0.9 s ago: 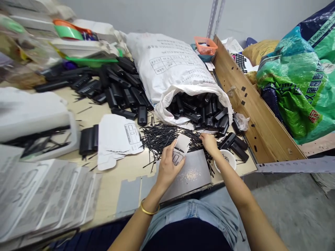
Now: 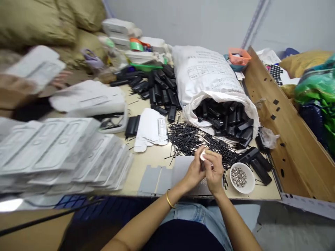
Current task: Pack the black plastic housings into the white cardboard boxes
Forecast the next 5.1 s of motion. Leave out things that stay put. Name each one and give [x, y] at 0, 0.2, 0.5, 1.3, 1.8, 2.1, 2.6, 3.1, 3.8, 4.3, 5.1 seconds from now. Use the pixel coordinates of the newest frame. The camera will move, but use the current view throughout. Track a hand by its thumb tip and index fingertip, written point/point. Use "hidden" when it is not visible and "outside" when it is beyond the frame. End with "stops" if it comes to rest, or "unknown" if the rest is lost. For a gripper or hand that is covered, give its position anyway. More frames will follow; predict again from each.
black plastic housing: hidden hidden hidden hidden [217, 123] [218, 144] [217, 150] [216, 152] [218, 154] [214, 155] [217, 154]
left hand: [211, 166]/[204, 146] [213, 169]/[207, 148] [209, 171]/[206, 155] [194, 125]/[193, 123] [216, 125]/[218, 120] [217, 143]/[217, 141] [214, 148]/[216, 147] [211, 149]/[216, 147] [212, 151]/[217, 149] [212, 154]/[214, 149] [215, 154]/[213, 148]
right hand: [207, 161]/[203, 157] [210, 163]/[207, 158] [213, 165]/[210, 155] [241, 170]/[238, 169] [239, 171]/[236, 172] [233, 162]/[233, 162] [228, 164]/[227, 163] [233, 164]/[231, 161] [227, 162]/[228, 164] [226, 165]/[224, 164] [228, 166]/[226, 166]

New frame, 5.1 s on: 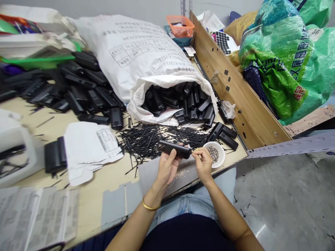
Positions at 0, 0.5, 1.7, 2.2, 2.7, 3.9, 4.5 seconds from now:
black plastic housing: [175, 149] [168, 148] [166, 136] stops
stack of flat white box blanks: [91, 149] [91, 149] [94, 144] hidden hidden [178, 150] [182, 165]
left hand: [177, 148]/[175, 142] [172, 152]/[171, 145] [104, 139]/[62, 141] unknown
right hand: [195, 153]/[193, 155] [199, 156]/[199, 154] [210, 152]/[209, 154] [210, 152]/[209, 153] [206, 149]/[207, 146] [179, 165]/[184, 148] [193, 140]/[194, 148]

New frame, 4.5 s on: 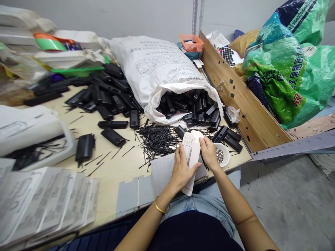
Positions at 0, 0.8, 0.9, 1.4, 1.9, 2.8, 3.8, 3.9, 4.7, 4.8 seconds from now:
black plastic housing: [181, 131] [181, 131] [181, 131] [181, 131] [181, 131] [181, 131] [156, 143] [151, 144] [168, 145] [169, 145]
stack of flat white box blanks: [192, 159] [191, 166] [193, 167] [196, 167] [194, 172] stops
white cardboard box: hidden hidden hidden hidden [185, 170] [183, 169] [153, 155] [150, 156] [169, 150] [170, 150]
left hand: [196, 161]/[179, 142] [186, 157]/[184, 149] [189, 158]/[181, 146] [193, 158]/[184, 145] [188, 153]/[183, 142] [184, 156]/[175, 142] [162, 154]/[154, 142] [160, 154]/[150, 143] [179, 150]/[166, 135] [180, 150]/[166, 135]
right hand: [201, 138]/[202, 146] [198, 140]/[196, 147] [201, 139]/[198, 140] [195, 145]/[196, 145] [193, 142]/[189, 145] [193, 143]/[191, 143] [176, 135]/[178, 138] [179, 140]/[180, 140] [177, 143]/[172, 145] [176, 145]/[171, 146]

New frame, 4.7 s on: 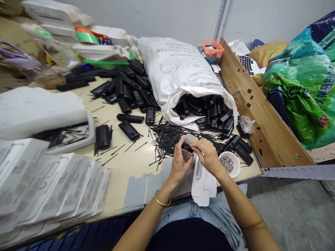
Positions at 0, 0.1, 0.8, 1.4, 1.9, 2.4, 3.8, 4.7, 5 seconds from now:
white cardboard box: [187, 153] [187, 154] [187, 153] [160, 165] [131, 177] stops
black plastic housing: hidden hidden hidden hidden hidden [202, 122] [192, 149] [190, 134] [190, 134]
left hand: [193, 154]/[183, 137] [193, 154]/[183, 137] [195, 155]/[183, 139] [170, 154]/[160, 148] [211, 123]/[203, 113] [206, 128]/[204, 119] [190, 144]/[194, 142] [199, 153]/[195, 140] [204, 158]/[208, 154]
right hand: [194, 147]/[189, 148] [193, 149]/[188, 149] [189, 151]/[187, 149] [203, 149]/[201, 144] [216, 158]/[215, 158] [225, 159]/[224, 159] [207, 157]/[205, 158] [208, 148]/[210, 147] [214, 146]/[216, 144]

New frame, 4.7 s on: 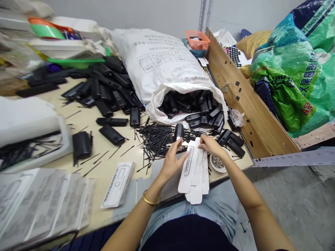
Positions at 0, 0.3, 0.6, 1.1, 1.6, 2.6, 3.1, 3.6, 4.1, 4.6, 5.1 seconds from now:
black plastic housing: [179, 132] [179, 132] [179, 132] [179, 132] [176, 132] [140, 152] [170, 153] [173, 164] hidden hidden hidden
white cardboard box: [188, 167] [188, 173] [189, 171] [186, 174] [168, 160] [142, 161] [171, 158] [177, 159] [175, 158] [180, 156] [117, 174]
left hand: [189, 152]/[184, 139] [193, 157]/[198, 152] [192, 151]/[186, 141] [190, 153]/[176, 139] [177, 161]/[167, 148] [152, 159]/[141, 149] [179, 159]/[167, 144] [182, 164]/[176, 152] [185, 161]/[174, 149] [187, 158]/[177, 150] [133, 165]/[116, 155]
right hand: [199, 145]/[201, 144] [201, 143]/[205, 141] [194, 143]/[191, 146] [188, 141]/[186, 145] [173, 140]/[177, 139] [165, 150]/[165, 153] [186, 138]/[190, 130] [177, 151]/[179, 144] [180, 156]/[174, 154] [184, 148]/[179, 148] [183, 156]/[181, 150]

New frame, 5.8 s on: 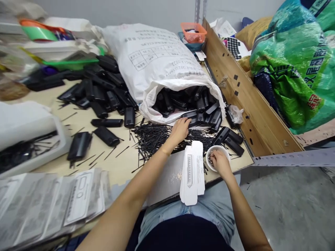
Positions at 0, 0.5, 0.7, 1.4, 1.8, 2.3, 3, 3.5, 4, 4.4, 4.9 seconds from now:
black plastic housing: [191, 116] [167, 134] [181, 147] [177, 151] [167, 149] [169, 133] [169, 133] [169, 133] [171, 131] [163, 149] [156, 150]
white cardboard box: hidden hidden hidden hidden hidden [184, 172] [179, 176] [177, 179] [148, 160] [151, 162] [156, 162]
left hand: [186, 129]/[190, 121] [176, 133]/[173, 127] [170, 139]/[177, 139] [174, 145]/[175, 143] [169, 153]/[165, 142] [189, 163]/[195, 154] [184, 152]/[174, 141] [176, 154]/[170, 142] [155, 156]/[146, 151] [158, 161]/[157, 147] [165, 159]/[153, 144]
right hand: [214, 157]/[210, 158] [213, 154]/[212, 153] [200, 155]/[200, 154] [194, 155]/[192, 156] [201, 156]/[200, 151] [194, 146]/[199, 145] [189, 146]/[188, 145] [189, 147]/[188, 147] [173, 138]/[176, 129] [176, 143]/[169, 139] [179, 138]/[178, 140]

